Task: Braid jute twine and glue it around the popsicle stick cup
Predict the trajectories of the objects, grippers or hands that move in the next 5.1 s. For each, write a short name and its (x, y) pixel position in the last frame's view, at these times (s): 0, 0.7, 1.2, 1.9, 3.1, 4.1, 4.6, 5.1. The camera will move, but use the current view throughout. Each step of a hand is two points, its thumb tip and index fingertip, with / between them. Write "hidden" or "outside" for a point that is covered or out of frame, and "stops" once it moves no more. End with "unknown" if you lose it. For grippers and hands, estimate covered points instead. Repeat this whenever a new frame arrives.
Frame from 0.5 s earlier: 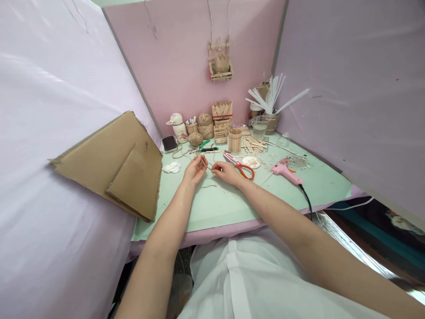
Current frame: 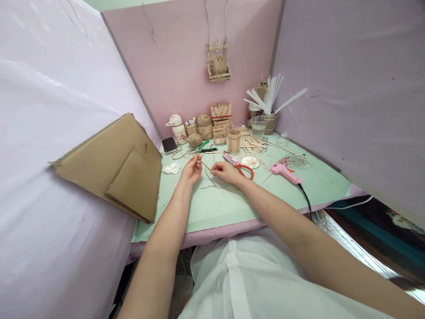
jute twine strands: (207, 167) (214, 166) (212, 165) (215, 165) (215, 165) (221, 168) (221, 167) (220, 165)
left hand: (197, 155)/(197, 156) (213, 164)/(214, 162) (211, 163)/(212, 162) (214, 167)/(216, 167) (214, 165)/(215, 170) (221, 170)/(218, 172) (221, 168)/(220, 169) (219, 165)/(220, 165)
right hand: (212, 172)/(212, 173) (217, 165)/(214, 163) (214, 164)/(214, 164) (216, 162)/(212, 163) (218, 166)/(216, 166) (225, 154)/(226, 158) (229, 151)/(230, 154) (224, 156)/(219, 155)

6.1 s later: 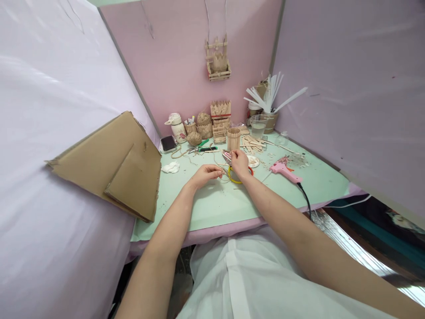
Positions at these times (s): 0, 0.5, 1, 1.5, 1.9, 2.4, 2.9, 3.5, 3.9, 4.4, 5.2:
jute twine strands: (223, 169) (215, 164) stops
left hand: (222, 172)/(224, 173) (215, 163)/(215, 165) (214, 165)/(216, 165) (215, 165)/(217, 164) (216, 167)/(218, 165) (217, 165)/(217, 168) (215, 164)/(214, 167) (214, 163)/(214, 165) (212, 163)/(213, 164) (213, 164)/(215, 165) (216, 164)/(215, 167)
right hand: (233, 152)/(229, 155) (224, 159)/(222, 151) (216, 162)/(214, 164) (217, 159)/(217, 162) (217, 160)/(217, 162) (217, 161)/(218, 160) (217, 161)/(218, 159) (217, 162)/(217, 161) stops

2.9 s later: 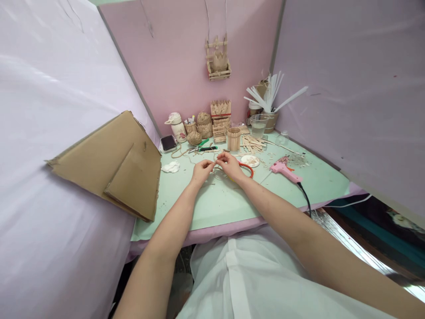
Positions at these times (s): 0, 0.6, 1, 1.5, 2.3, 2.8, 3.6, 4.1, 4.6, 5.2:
right hand: (217, 161)/(218, 158) (217, 162)/(217, 161) (216, 162)/(215, 163) (217, 162)/(216, 163) (217, 161)/(217, 163) (226, 153)/(225, 156) (222, 153)/(223, 160) (217, 157)/(215, 163) (219, 158)/(221, 162) (222, 155)/(223, 163)

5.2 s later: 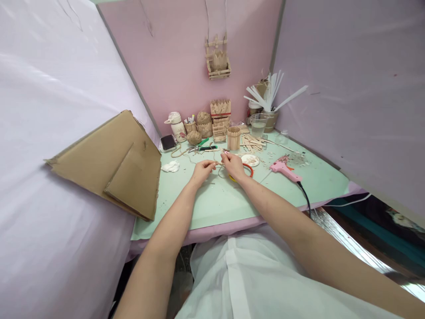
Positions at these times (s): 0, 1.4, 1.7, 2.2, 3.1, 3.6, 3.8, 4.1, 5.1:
right hand: (222, 154)/(223, 162) (217, 157)/(217, 161) (217, 157)/(218, 160) (217, 158)/(218, 160) (217, 160)/(218, 158) (217, 160)/(217, 161) stops

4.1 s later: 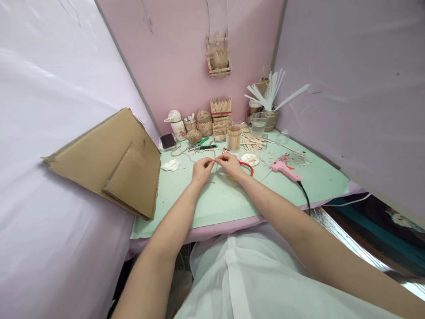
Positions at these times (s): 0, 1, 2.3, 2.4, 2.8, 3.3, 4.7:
left hand: (214, 162)/(215, 163) (214, 162)/(212, 164) (223, 164)/(221, 167) (222, 163)/(222, 166) (219, 162)/(221, 162) (219, 162)/(221, 164) (216, 160)/(217, 161)
right hand: (216, 159)/(216, 161) (214, 161)/(215, 163) (228, 150)/(228, 154) unknown

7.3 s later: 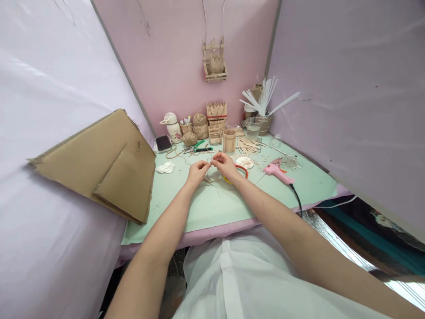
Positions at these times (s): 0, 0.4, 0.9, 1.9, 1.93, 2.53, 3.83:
right hand: (212, 161)/(213, 159) (211, 162)/(212, 160) (210, 162)/(211, 159) (207, 165)/(209, 165) (207, 165)/(209, 165) (208, 164)/(209, 165) (218, 155)/(221, 158)

